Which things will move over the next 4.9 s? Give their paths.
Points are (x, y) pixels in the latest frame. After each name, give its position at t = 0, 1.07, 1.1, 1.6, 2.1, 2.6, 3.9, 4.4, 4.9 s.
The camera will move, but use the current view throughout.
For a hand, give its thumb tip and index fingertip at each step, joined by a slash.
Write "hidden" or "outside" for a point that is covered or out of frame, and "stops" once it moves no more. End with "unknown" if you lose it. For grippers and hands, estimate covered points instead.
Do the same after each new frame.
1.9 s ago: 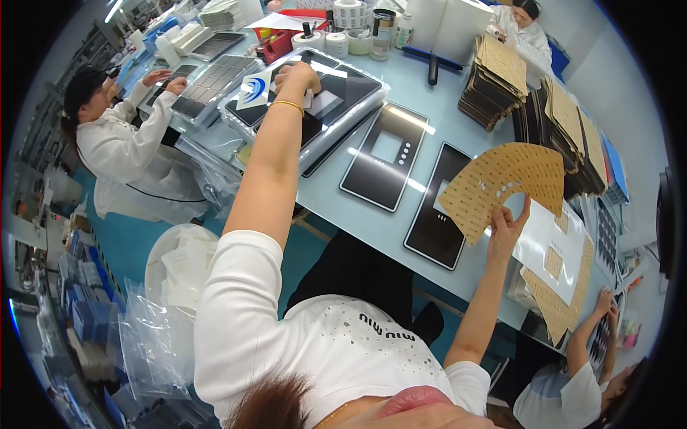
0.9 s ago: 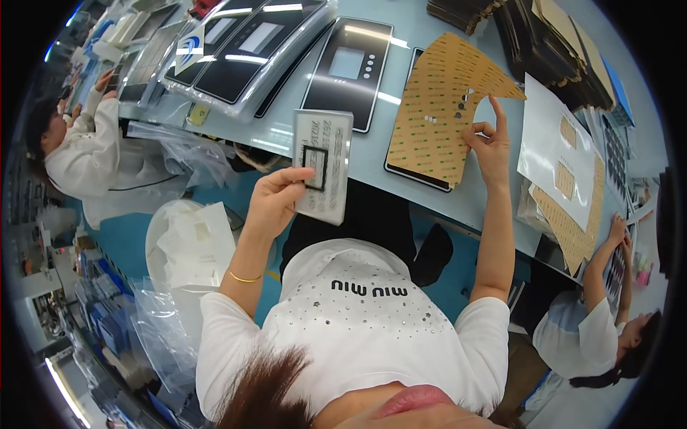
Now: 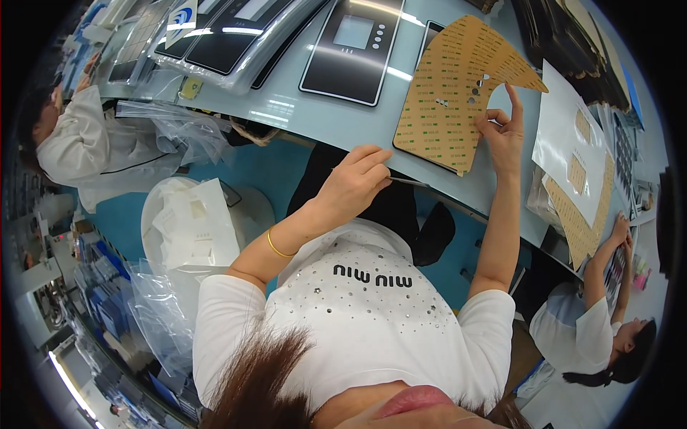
white scraper card with printed label: (395, 178) (398, 181) (398, 181) (405, 180) (409, 183) (404, 181) (424, 152) (437, 164) (434, 101)
left hand: (386, 181)/(384, 175) (385, 181)/(383, 175) (385, 180)/(383, 175) (392, 177)/(386, 170) (396, 180)/(392, 172) (392, 178)/(388, 172) (414, 151)/(429, 152) (434, 167)/(436, 163) (439, 109)/(450, 104)
right hand: (478, 119)/(503, 86) (476, 120)/(498, 87) (476, 120)/(498, 87) (477, 120)/(498, 86) (475, 119)/(493, 84) (476, 115)/(488, 78) (491, 101)/(487, 79) (496, 97)/(487, 79) (491, 90)/(480, 84)

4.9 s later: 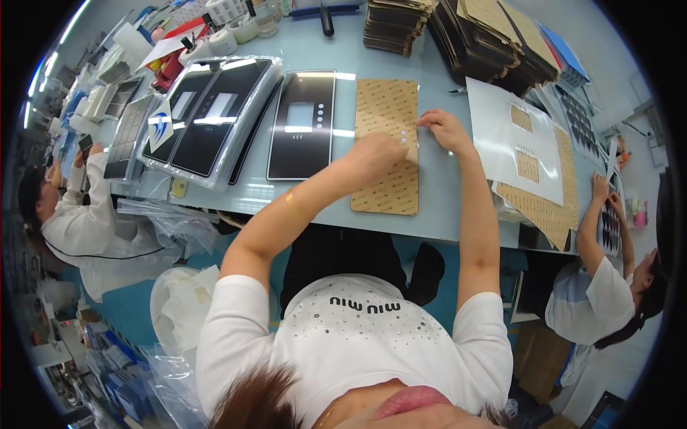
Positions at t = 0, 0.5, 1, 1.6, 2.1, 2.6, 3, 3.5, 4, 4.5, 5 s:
white scraper card with printed label: (381, 154) (364, 108) (383, 159) (393, 143) (324, 249) (362, 159) (343, 151) (266, 201) (278, 208) (314, 231) (370, 230)
tan adhesive sheet with green print: (386, 143) (386, 143) (386, 143) (386, 143) (385, 148) (385, 91) (379, 65) (492, 9) (486, 13) stops
black glossy panel with display window: (386, 143) (386, 143) (386, 143) (386, 143) (385, 149) (385, 92) (379, 65) (494, 6) hidden hidden hidden
black glossy panel with display window: (302, 124) (302, 124) (302, 124) (302, 124) (302, 124) (302, 124) (302, 124) (302, 124) (308, 119) (351, 141) (357, 137)
left hand: (385, 163)/(392, 154) (351, 108)/(361, 109) (380, 170)/(379, 165) (381, 153)/(383, 147) (317, 214)/(323, 208) (371, 115)/(378, 115) (354, 106)/(358, 102) (265, 165)/(252, 145) (287, 175)/(278, 150) (342, 204)/(329, 176) (394, 189)/(400, 168)
right hand: (429, 125)/(419, 124) (416, 124)/(422, 126) (420, 123)/(421, 121) (440, 119)/(437, 109) (400, 83)/(401, 80) (473, 85)/(459, 78) (426, 129)/(420, 129) (497, 26)/(492, 29) (328, 72)/(329, 66) (358, 86)/(361, 76) (492, 169)/(496, 145)

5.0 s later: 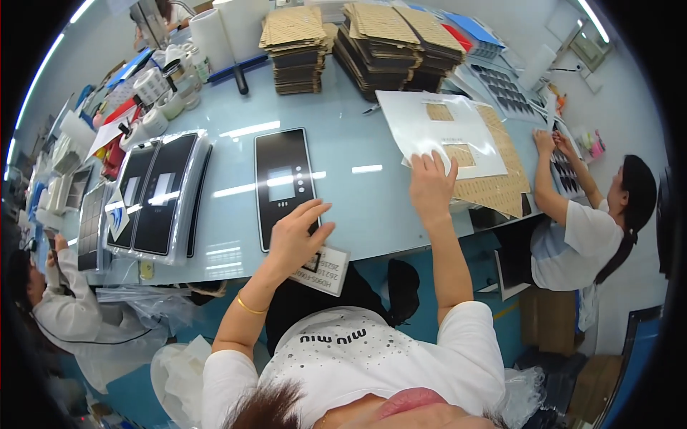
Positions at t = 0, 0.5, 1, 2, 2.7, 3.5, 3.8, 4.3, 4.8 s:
white scraper card with printed label: (318, 267) (361, 253) (151, 366) hidden (335, 274) (402, 221) (398, 203) (390, 196) (390, 187)
white backing sheet with two tan patches: (442, 133) (413, 149) (101, 361) (209, 373) (185, 383) stops
tan adhesive sheet with green print: (488, 189) (488, 189) (488, 189) (488, 189) (471, 188) (479, 179) (485, 171) (555, 216) (582, 197)
white backing sheet with tan adhesive pieces: (498, 166) (498, 166) (498, 166) (498, 166) (467, 161) (473, 156) (463, 153) (461, 154) (456, 151)
left hand: (329, 224)/(328, 204) (402, 211)/(404, 190) (122, 367)/(127, 367) (179, 370)/(176, 362) (373, 234)/(380, 229) (426, 183)/(423, 189) (407, 172)/(410, 178) (396, 169)/(397, 170) (397, 160)/(394, 162)
right hand: (421, 172)/(418, 149) (456, 194)/(456, 167) (396, 193)/(386, 180) (418, 200)/(418, 190) (439, 192)/(440, 185) (442, 187)/(444, 187) (512, 170)/(507, 170) (594, 251)/(592, 248) (614, 226)/(611, 215)

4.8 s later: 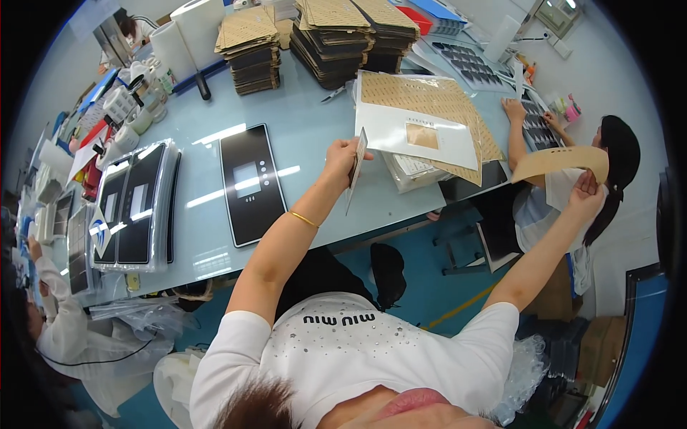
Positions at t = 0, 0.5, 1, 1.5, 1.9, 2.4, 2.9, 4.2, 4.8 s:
white scraper card with printed label: (356, 168) (392, 220) (222, 270) (233, 259) (261, 285) (280, 319) (269, 264) (274, 264) (212, 266)
tan adhesive sheet with green print: (560, 160) (455, 106) (204, 183) (209, 176) (243, 147) (239, 179) (242, 188) (240, 197) (245, 198)
left hand: (360, 141)/(357, 143) (404, 158)/(391, 138) (207, 191)/(179, 160) (234, 223)/(226, 202) (246, 242)/(231, 224) (277, 308)/(274, 296) (266, 269)/(257, 267) (271, 268)/(260, 271) (194, 264)/(192, 253)
right hand: (598, 187)/(594, 175) (491, 142)/(486, 132) (307, 125)/(308, 119) (279, 164)/(276, 114) (302, 143)/(312, 99) (291, 177)/(289, 135) (295, 183)/(292, 143) (292, 182)/(280, 146) (292, 180)/(271, 151)

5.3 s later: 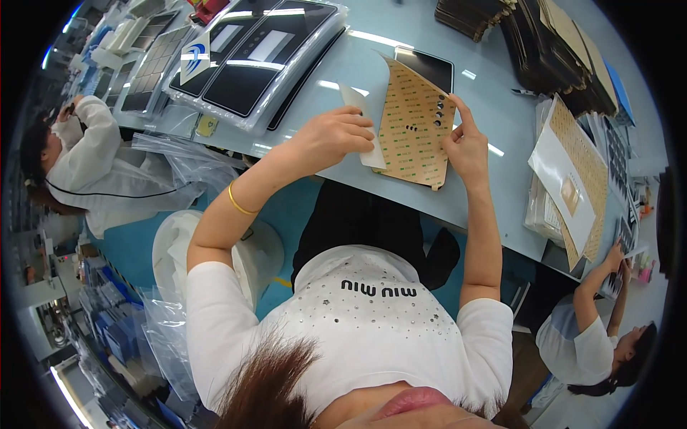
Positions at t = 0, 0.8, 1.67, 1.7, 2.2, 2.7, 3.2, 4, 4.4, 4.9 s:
white scraper card with printed label: (363, 127) (378, 133) (395, 145) (401, 137) (382, 151) (383, 67) (412, 59) (442, 75) (414, 114) (367, 183)
left hand: (350, 139)/(367, 142) (363, 148)/(366, 154) (404, 175)/(408, 170) (410, 166)/(412, 161) (387, 165)/(392, 165) (369, 74)/(383, 77) (404, 65)/(413, 68) (431, 86)/(439, 91) (433, 76)/(435, 74) (377, 208)/(388, 201)
right hand: (451, 139)/(452, 97) (449, 135)/(449, 94) (465, 118)/(452, 93) (465, 116)/(452, 92) (462, 104)/(450, 94) (451, 96)/(456, 97) (451, 94)/(457, 98) (469, 94)/(474, 83) (475, 95)/(479, 83) (460, 80)/(459, 71)

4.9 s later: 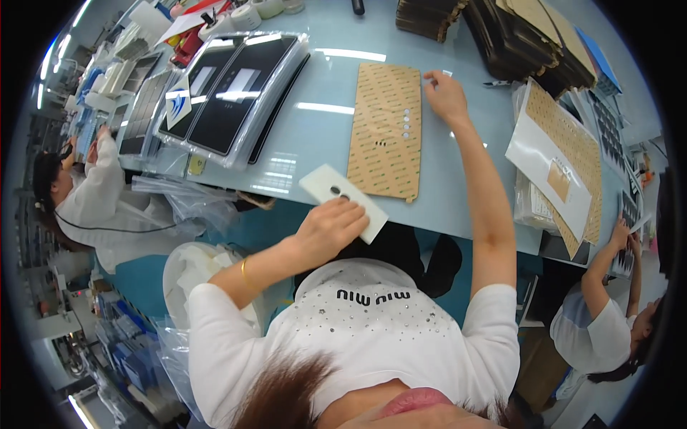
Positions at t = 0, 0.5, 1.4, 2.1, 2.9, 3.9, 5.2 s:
white scraper card with printed label: (342, 202) (291, 238) (270, 176) (271, 213) (271, 245) (276, 218) (178, 148)
black glossy panel with display window: (385, 130) (383, 119) (326, 134) (352, 114) (323, 158) hidden hidden
tan adhesive sheet with green print: (385, 130) (382, 119) (325, 135) (350, 115) (320, 160) hidden hidden
left hand: (355, 224)/(365, 217) (287, 200)/(291, 186) (245, 125)/(264, 120) (267, 159)/(236, 135) (268, 190)/(246, 144) (260, 168)/(264, 162) (195, 108)/(181, 114)
right hand: (429, 83)/(428, 74) (399, 45)/(403, 44) (460, 141)/(466, 118) (455, 154)/(446, 143) (436, 163)/(426, 157) (573, 39)/(576, 35) (368, 139)/(358, 125)

